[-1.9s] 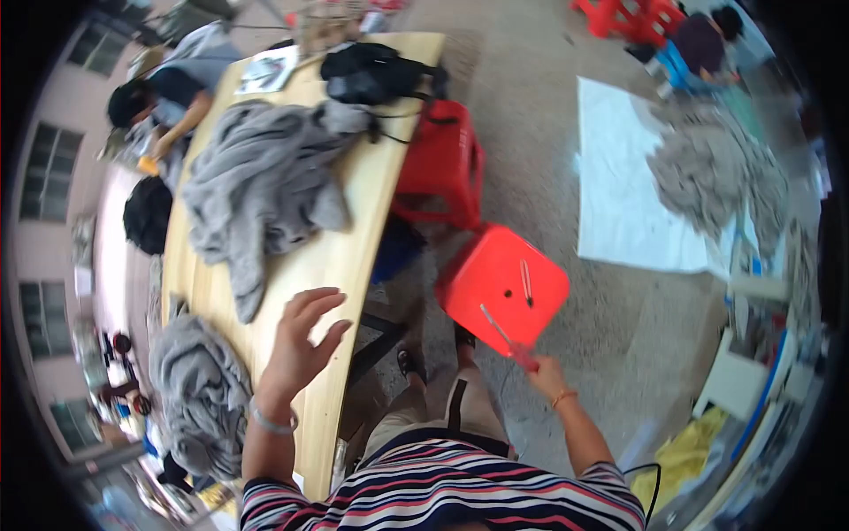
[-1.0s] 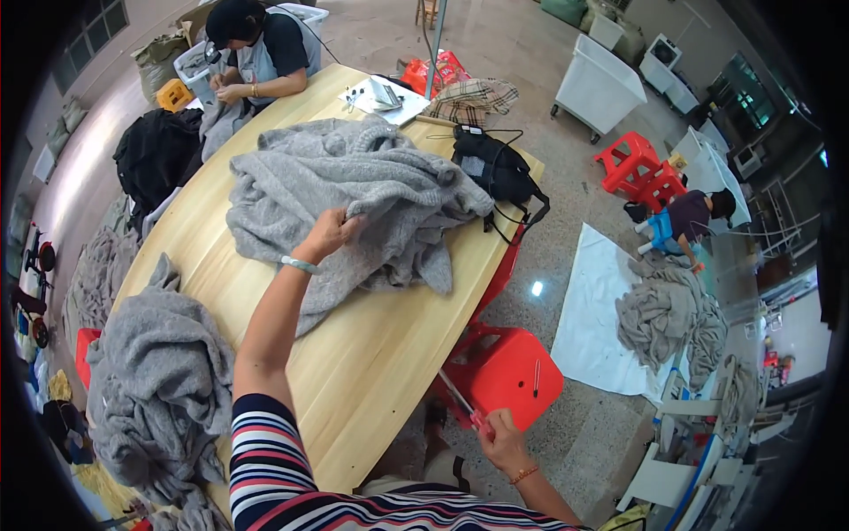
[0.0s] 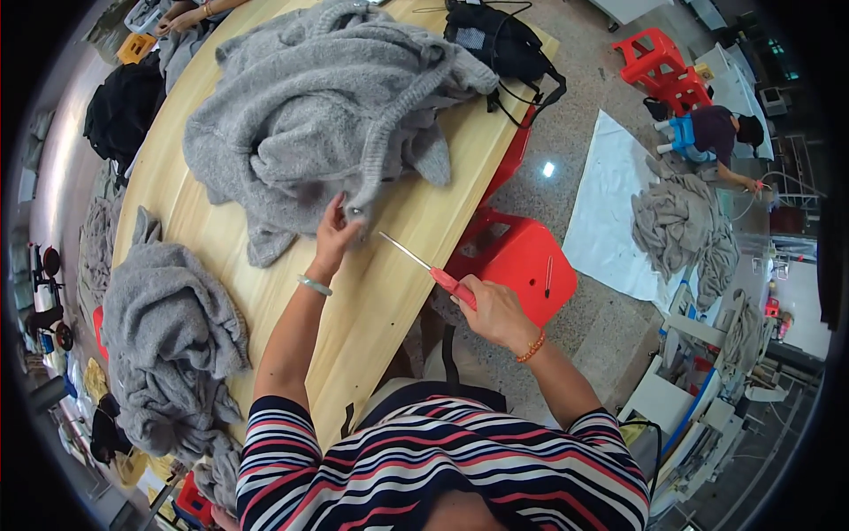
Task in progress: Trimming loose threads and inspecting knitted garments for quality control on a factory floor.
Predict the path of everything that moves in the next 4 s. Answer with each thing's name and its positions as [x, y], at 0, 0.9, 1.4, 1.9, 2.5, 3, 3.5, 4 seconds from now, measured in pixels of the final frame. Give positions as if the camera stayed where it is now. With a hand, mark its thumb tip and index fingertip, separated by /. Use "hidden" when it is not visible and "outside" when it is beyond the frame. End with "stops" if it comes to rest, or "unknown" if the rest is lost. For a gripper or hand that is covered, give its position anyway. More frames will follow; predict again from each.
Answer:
red-handled tool with long metal tip: [447, 281] [431, 309] [477, 298] [498, 294] [446, 322] [429, 336] [431, 333] [422, 311]
gray knitted cardigan: [305, 139] [307, 147] [304, 193] [306, 207] [305, 202] [307, 213] [303, 209] [300, 209]
left hand: [359, 219]/[346, 195] [327, 215]/[347, 209] [326, 339]/[315, 323] [355, 207]/[341, 200] [350, 253]/[345, 248] [357, 271]/[355, 278] [332, 254]/[331, 243] [345, 260]/[343, 256]
right hand: [458, 299]/[466, 291] [444, 329]/[455, 319] [482, 313]/[488, 304] [505, 308]/[509, 297] [462, 345]/[467, 329] [442, 356]/[449, 342] [444, 349]/[446, 334] [436, 333]/[439, 316]

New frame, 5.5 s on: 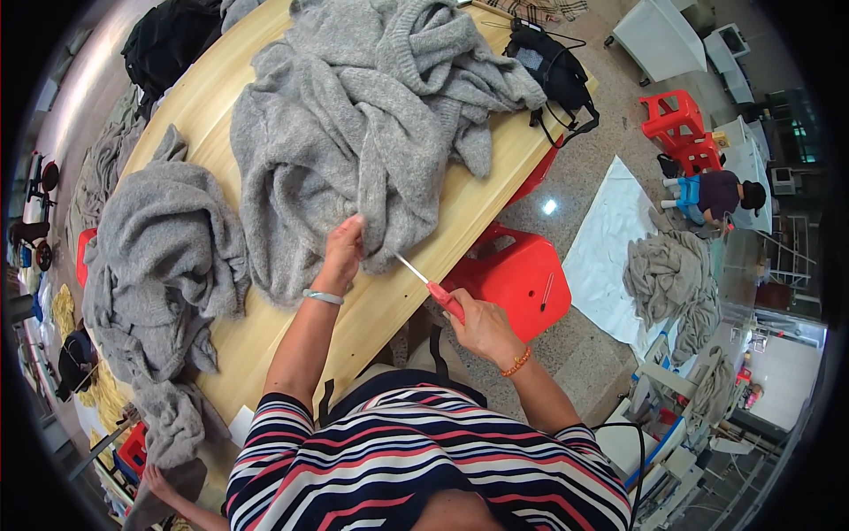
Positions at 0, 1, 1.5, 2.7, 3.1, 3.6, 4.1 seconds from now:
red-handled tool with long metal tip: [440, 295] [458, 288] [453, 267] [435, 270] [420, 320] [401, 328] [386, 325]
gray knitted cardigan: [338, 173] [186, 165] [157, 261] stops
gray knitted cardigan: hidden [401, 65] [401, 65] [304, 242] [297, 248] stops
left hand: [362, 220]/[367, 216] [66, 257]/[58, 236] [150, 191]/[122, 181] [340, 336]/[321, 320] [312, 312]/[293, 306] [306, 261]/[300, 252] [302, 252]/[294, 247]
right hand: [451, 313]/[457, 300] [459, 309]/[468, 297] [455, 286]/[464, 276] [442, 286]/[445, 274] [432, 336]/[432, 323] [413, 342]/[417, 331] [402, 344]/[407, 332]

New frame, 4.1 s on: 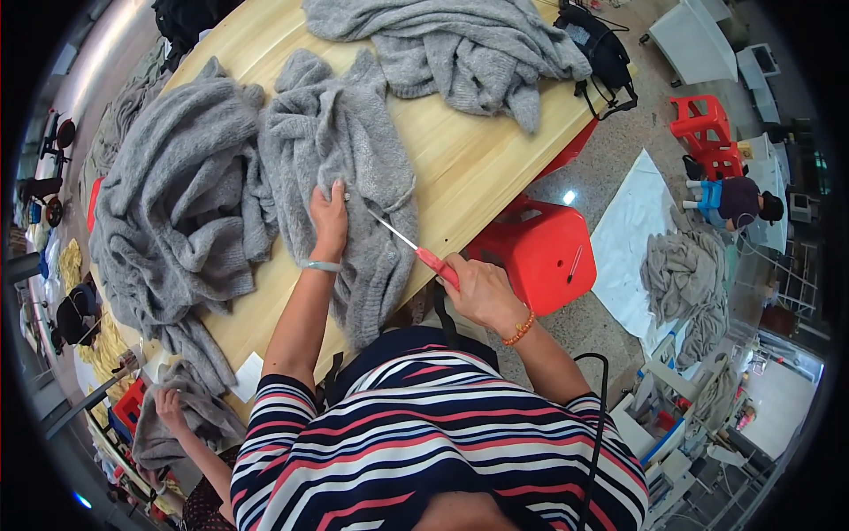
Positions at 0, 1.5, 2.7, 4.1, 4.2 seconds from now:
red-handled tool with long metal tip: [431, 260] [469, 266] [462, 241] [428, 255] [425, 253]
gray knitted cardigan: [341, 186] [330, 204] [322, 174] stops
left hand: [344, 184]/[334, 180] [312, 298]/[309, 271] [369, 277]/[359, 251] [343, 194]/[334, 173] [344, 187]/[336, 169]
right hand: [446, 282]/[451, 270] [478, 284]/[482, 272] [468, 259]/[472, 247] [438, 272]/[439, 260] [437, 270]/[438, 258]

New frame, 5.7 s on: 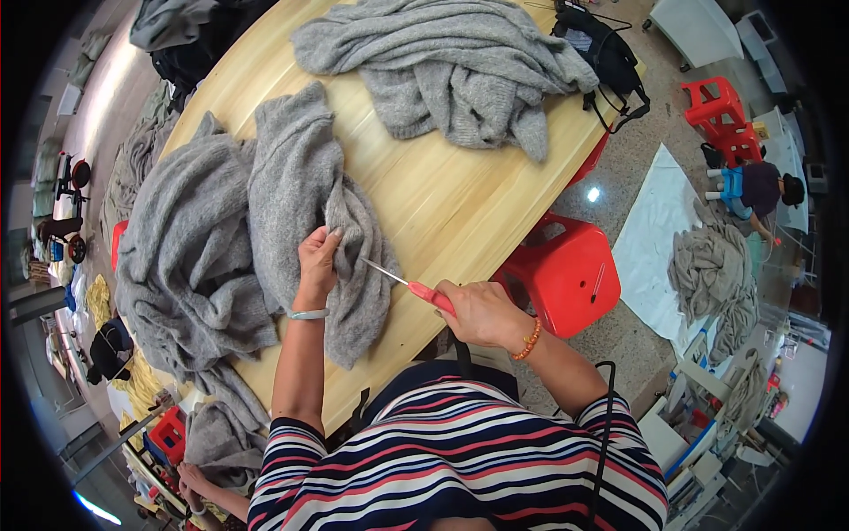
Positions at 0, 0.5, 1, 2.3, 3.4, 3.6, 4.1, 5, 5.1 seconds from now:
red-handled tool with long metal tip: [423, 292] [418, 296] [419, 307] [512, 241] [573, 198] [515, 203] [495, 239] [485, 311] [482, 313]
gray knitted cardigan: [316, 219] [316, 219] [317, 220] [173, 225] [181, 271] stops
gray knitted cardigan: [444, 60] [444, 60] [444, 60] [444, 60] [472, 49] [422, 109] [394, 152] [394, 165] [392, 165]
left hand: [340, 230]/[343, 228] [335, 231]/[339, 228] [336, 246]/[339, 245] [100, 257]/[85, 270] [352, 49]/[370, 44] [321, 313]/[326, 302] [389, 287]/[388, 262] [414, 269]/[421, 269] [416, 272]/[421, 272]
right hand: [445, 311]/[450, 297] [437, 316]/[441, 302] [438, 321]/[442, 306] [509, 263]/[514, 248] [571, 212]/[572, 202] [513, 222]/[512, 196] [488, 259]/[487, 231] [494, 334]/[493, 309] [493, 335]/[491, 309]

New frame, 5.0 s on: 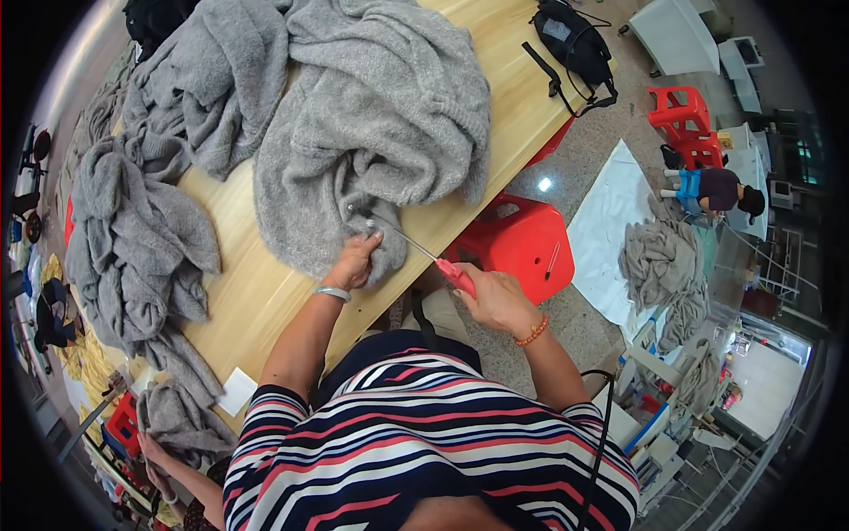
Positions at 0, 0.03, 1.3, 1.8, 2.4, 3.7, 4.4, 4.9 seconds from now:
red-handled tool with long metal tip: [451, 272] [447, 274] [425, 294] [501, 257] [495, 247] [463, 183] [460, 150] [442, 130]
gray knitted cardigan: [365, 126] [363, 126] [366, 128] [379, 114] [371, 104] [353, 100] [352, 112] [343, 103]
left hand: [377, 232]/[383, 233] [378, 235]/[382, 236] [335, 253]/[324, 237] [412, 229]/[419, 189] [363, 196]/[355, 183] [350, 108]/[327, 97] [334, 64]/[333, 64] [363, 88]/[365, 84]
right hand: [460, 295]/[458, 270] [459, 296]/[457, 270] [441, 310]/[437, 292] [492, 272]/[492, 255] [492, 258]/[497, 242] [468, 197]/[468, 181] [464, 162]/[461, 145] [452, 147]/[449, 131]

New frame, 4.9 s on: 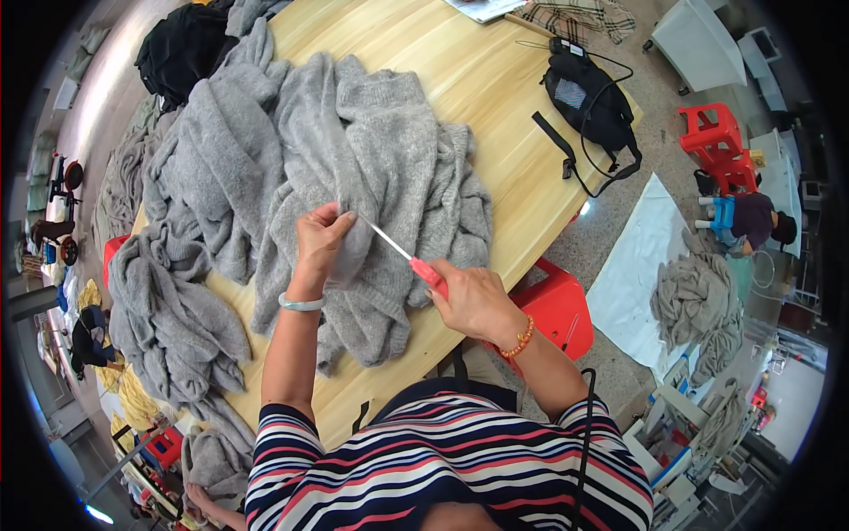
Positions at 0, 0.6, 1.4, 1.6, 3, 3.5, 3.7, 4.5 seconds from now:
red-handled tool with long metal tip: [426, 272] [427, 324] [465, 322] [477, 317] [466, 315] [473, 245] [470, 252] [594, 277]
gray knitted cardigan: [348, 199] [350, 203] [342, 205] [243, 194] [214, 182] stops
gray knitted cardigan: [460, 199] [460, 199] [460, 199] [460, 199] [335, 244] [346, 252] [353, 242] [335, 224]
left hand: [351, 215]/[353, 209] [343, 239]/[344, 234] [310, 280]/[311, 276] [76, 305]/[71, 300] [255, 357]/[254, 353] [212, 372]/[205, 369] [315, 337]/[297, 312] [104, 227]/[109, 224]
right hand: [435, 294]/[435, 270] [436, 345]/[432, 322] [462, 339]/[462, 313] [462, 335]/[467, 308] [462, 332]/[465, 300] [461, 265]/[475, 234] [459, 270]/[465, 251] [567, 287]/[565, 293]

